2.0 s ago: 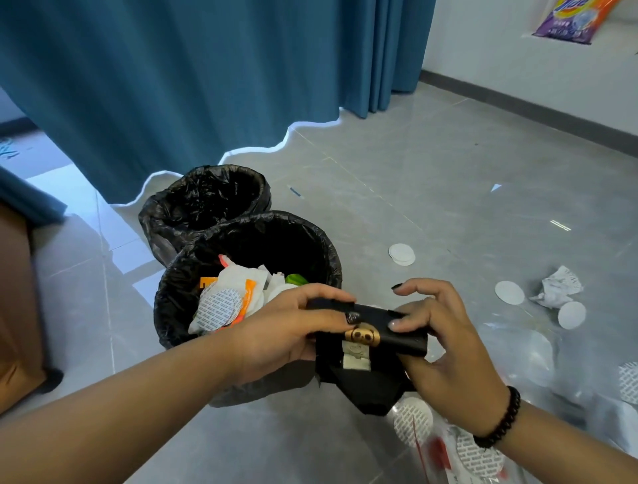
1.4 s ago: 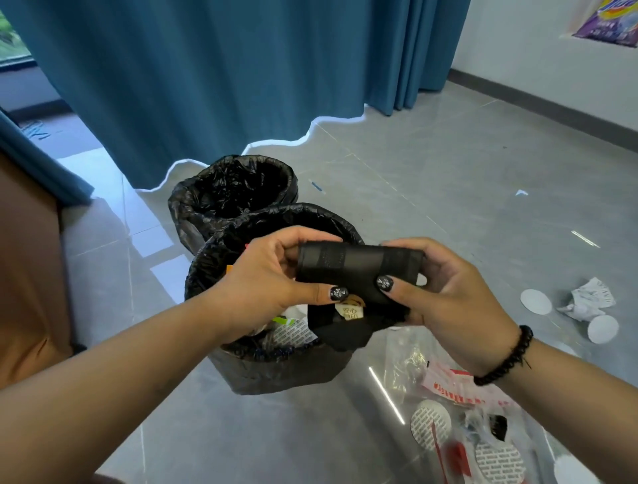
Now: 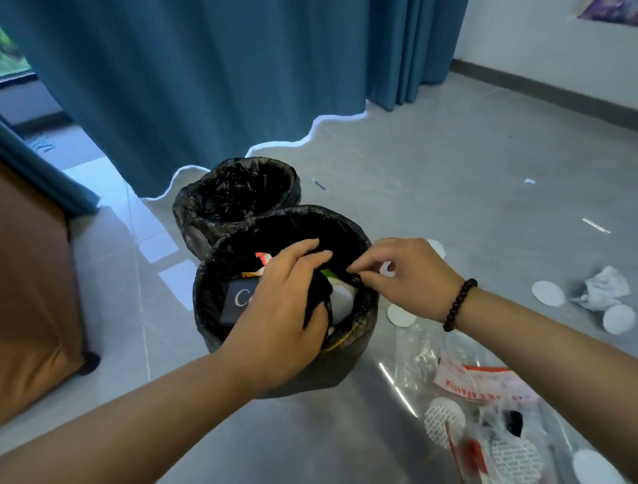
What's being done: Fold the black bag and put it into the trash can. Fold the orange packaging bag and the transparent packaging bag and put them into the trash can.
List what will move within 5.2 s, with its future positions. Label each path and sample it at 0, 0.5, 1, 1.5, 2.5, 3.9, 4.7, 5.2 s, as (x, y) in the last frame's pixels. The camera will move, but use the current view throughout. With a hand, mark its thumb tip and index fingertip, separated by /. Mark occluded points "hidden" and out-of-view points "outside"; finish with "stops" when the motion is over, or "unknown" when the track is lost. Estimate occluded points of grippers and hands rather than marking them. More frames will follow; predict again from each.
orange packaging bag with cartoon print: (483, 382) (483, 382) (483, 378) (487, 361) (401, 241) (272, 239) (304, 219) (306, 215)
transparent tulip-print bag with orange header: (488, 457) (488, 457) (488, 457) (488, 457) (488, 457) (488, 457) outside outside
left hand: (323, 304)/(332, 251) (430, 374)/(446, 361) (438, 366)/(434, 360) (439, 319)/(443, 316) (373, 253)/(389, 238) (257, 250)/(270, 239) (325, 254)/(293, 220) (348, 283)/(330, 223)
right hand: (358, 275)/(346, 273) (475, 327)/(467, 324) (519, 389)/(540, 366) (491, 372)/(485, 334) (438, 216)/(431, 197) (369, 304)/(345, 274) (478, 422)/(483, 401) (453, 428)/(471, 383)

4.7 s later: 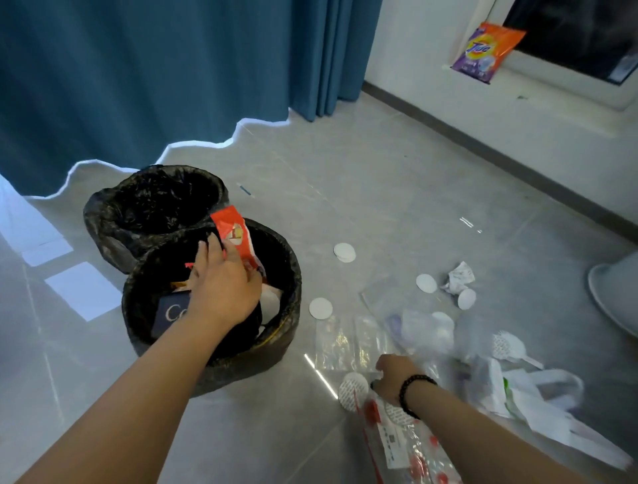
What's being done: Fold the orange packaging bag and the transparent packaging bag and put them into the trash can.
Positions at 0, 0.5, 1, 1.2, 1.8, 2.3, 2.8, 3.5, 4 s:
transparent tulip-print bag with orange header: (404, 444) (410, 437) (348, 331) (315, 311) (289, 321) (249, 365) (209, 373) (213, 396) (247, 399)
left hand: (253, 265)/(223, 235) (274, 289)/(258, 239) (299, 300)/(291, 272) (317, 316)/(301, 280) (273, 322)/(272, 293) (229, 304)/(235, 284) (173, 298)/(207, 284) (150, 320)/(187, 267) (157, 308)/(196, 286)
right hand: (373, 384)/(377, 369) (357, 393)/(371, 357) (377, 298)/(389, 254) (334, 274)/(351, 232) (310, 268)/(313, 241) (289, 280)/(278, 265) (274, 284)/(260, 271) (298, 280)/(287, 263) (323, 273)/(296, 277)

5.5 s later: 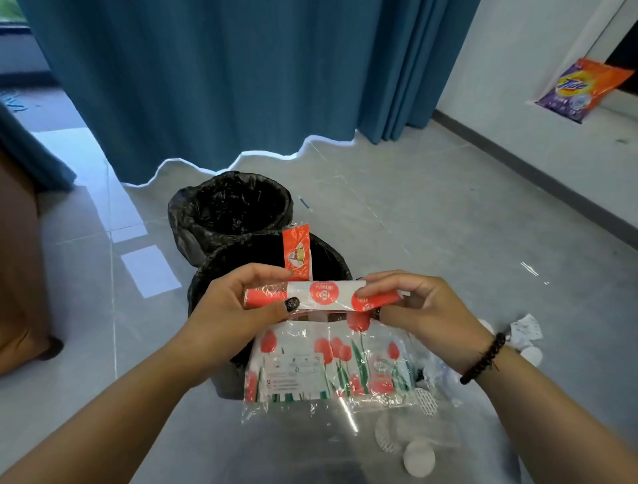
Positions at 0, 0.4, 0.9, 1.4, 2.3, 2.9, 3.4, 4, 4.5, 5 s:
transparent tulip-print bag with orange header: (327, 344) (325, 325) (325, 333) (330, 316) (338, 299) (319, 307) (315, 316) (342, 273) (317, 280) (295, 310)
large trash can with black liner: (271, 307) (271, 307) (271, 307) (271, 307) (271, 307) (271, 307) (271, 307) (268, 313) (290, 334) (294, 352)
left hand: (289, 304)/(292, 278) (291, 289)/(293, 270) (283, 294)/(295, 280) (288, 306)/(297, 276) (301, 296)/(313, 285) (284, 330)/(290, 297) (277, 331)/(289, 308) (221, 346)/(204, 290) (242, 398)/(265, 393) (255, 406)/(253, 407)
right hand: (371, 313)/(362, 300) (362, 302)/(360, 273) (361, 307)/(366, 289) (364, 298)/(362, 286) (379, 315)/(378, 291) (364, 306)/(357, 279) (353, 315)/(349, 282) (372, 277)/(379, 263) (342, 277)/(340, 264) (311, 298)/(310, 288)

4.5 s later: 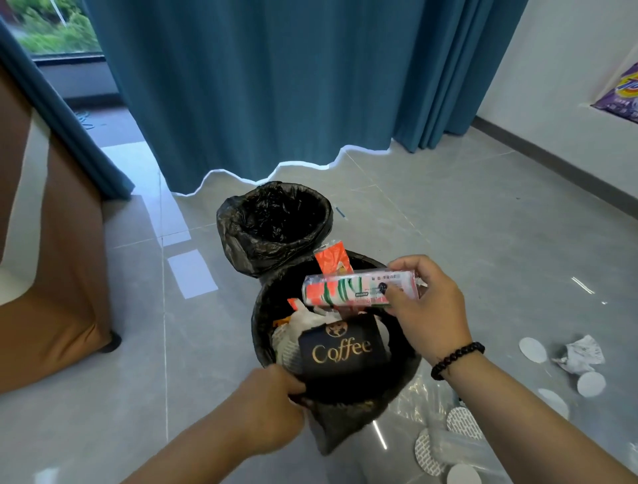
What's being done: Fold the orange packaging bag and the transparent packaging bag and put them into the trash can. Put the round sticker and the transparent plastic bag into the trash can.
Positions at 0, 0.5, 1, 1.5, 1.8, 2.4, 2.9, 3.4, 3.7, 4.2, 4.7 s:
transparent tulip-print bag with orange header: (359, 288) (335, 317) (327, 307) (316, 315) (337, 287) stops
large trash can with black liner: (339, 341) (342, 359) (341, 353) (325, 346) (328, 325) (348, 315) (396, 296) (360, 294) (352, 296) (341, 298) (340, 296)
white round sticker: (400, 345) (400, 345) (400, 345) (400, 345) (400, 345) (400, 345) (400, 345) (401, 340) (417, 320) (443, 290) (424, 306)
left hand: (290, 402)/(310, 399) (300, 410)/(298, 412) (292, 416)/(285, 394) (276, 399)/(272, 364) (273, 365)/(272, 333) (363, 334)/(359, 291) (472, 325)/(461, 317) (426, 302)/(421, 277) (432, 302)/(418, 270) (417, 317)/(411, 294) (413, 309)/(407, 290)
right hand: (388, 287)/(388, 274) (355, 306)/(354, 296) (337, 305)/(326, 287) (295, 320)/(301, 297) (342, 288)/(345, 251) (465, 313)/(462, 309) (438, 330)/(435, 331) (398, 347)/(407, 333) (395, 344)/(403, 329) (440, 290)/(447, 286) (417, 304)/(434, 299)

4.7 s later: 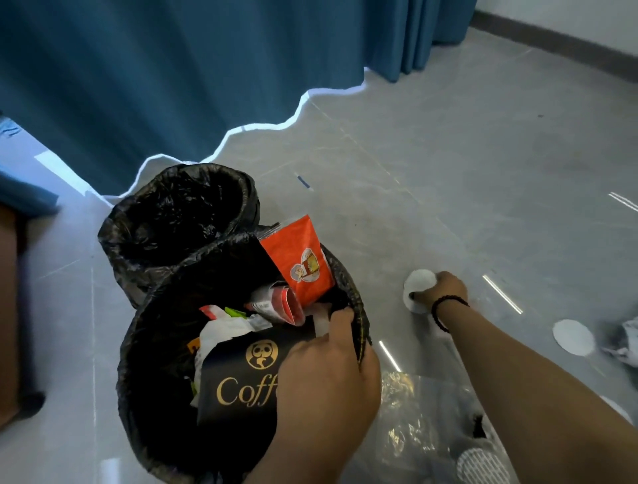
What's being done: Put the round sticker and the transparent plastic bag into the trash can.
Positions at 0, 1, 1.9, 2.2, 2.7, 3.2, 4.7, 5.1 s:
large trash can with black liner: (244, 354) (316, 295) (301, 295) (302, 296) (310, 288) (302, 286) (315, 289) (315, 289)
white round sticker: (418, 297) (607, 259) (321, 380) hidden hidden hidden hidden hidden
white round sticker: (420, 283) (530, 248) (316, 376) hidden hidden hidden hidden hidden
plain transparent plastic bag: (417, 417) (417, 417) (417, 417) (417, 417) (417, 417) (426, 424) outside hidden
left hand: (373, 352)/(361, 317) (372, 378)/(379, 329) (306, 346)/(285, 294) (316, 355)/(305, 305) (363, 421)/(348, 356) (347, 404)/(338, 347) (537, 337)/(583, 346) (542, 375)/(583, 355)
right hand: (408, 295)/(432, 282) (564, 253)/(564, 246) (344, 312)/(330, 279) (535, 273)/(530, 264) (445, 423)/(432, 369) (425, 386)/(432, 376) (602, 425)/outside outside

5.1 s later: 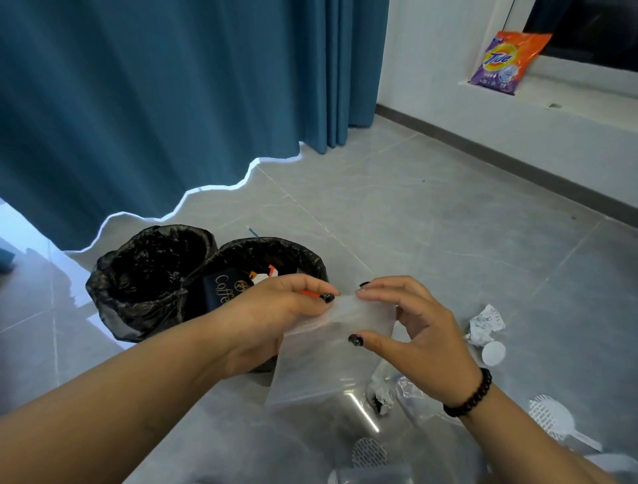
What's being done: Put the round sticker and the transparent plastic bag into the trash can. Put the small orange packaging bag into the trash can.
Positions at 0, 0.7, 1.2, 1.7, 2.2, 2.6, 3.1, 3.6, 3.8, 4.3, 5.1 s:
plain transparent plastic bag: (331, 347) (351, 366) (343, 353) (373, 351) (346, 326) (258, 294) (237, 310) stops
small orange packet with white back: (358, 333) (358, 333) (358, 333) (358, 333) (358, 333) (358, 333) (358, 333) (358, 333) (358, 333) (355, 334) (368, 293)
left hand: (329, 310)/(342, 302) (327, 309)/(336, 288) (333, 330)/(340, 321) (343, 302)/(348, 300) (326, 302)/(331, 292) (287, 298)/(284, 285) (241, 271)/(233, 253) (273, 270)/(272, 257) (304, 284)/(308, 270) (262, 358)/(271, 342) (328, 315)/(330, 291)
right hand: (356, 333)/(355, 293) (358, 332)/(360, 284) (366, 328)/(364, 309) (372, 353)/(375, 308) (370, 343)/(369, 310) (324, 309)/(321, 289) (286, 310)/(279, 299) (270, 316)/(272, 326) (368, 288)/(361, 295) (342, 358)/(341, 341) (389, 300)/(384, 286)

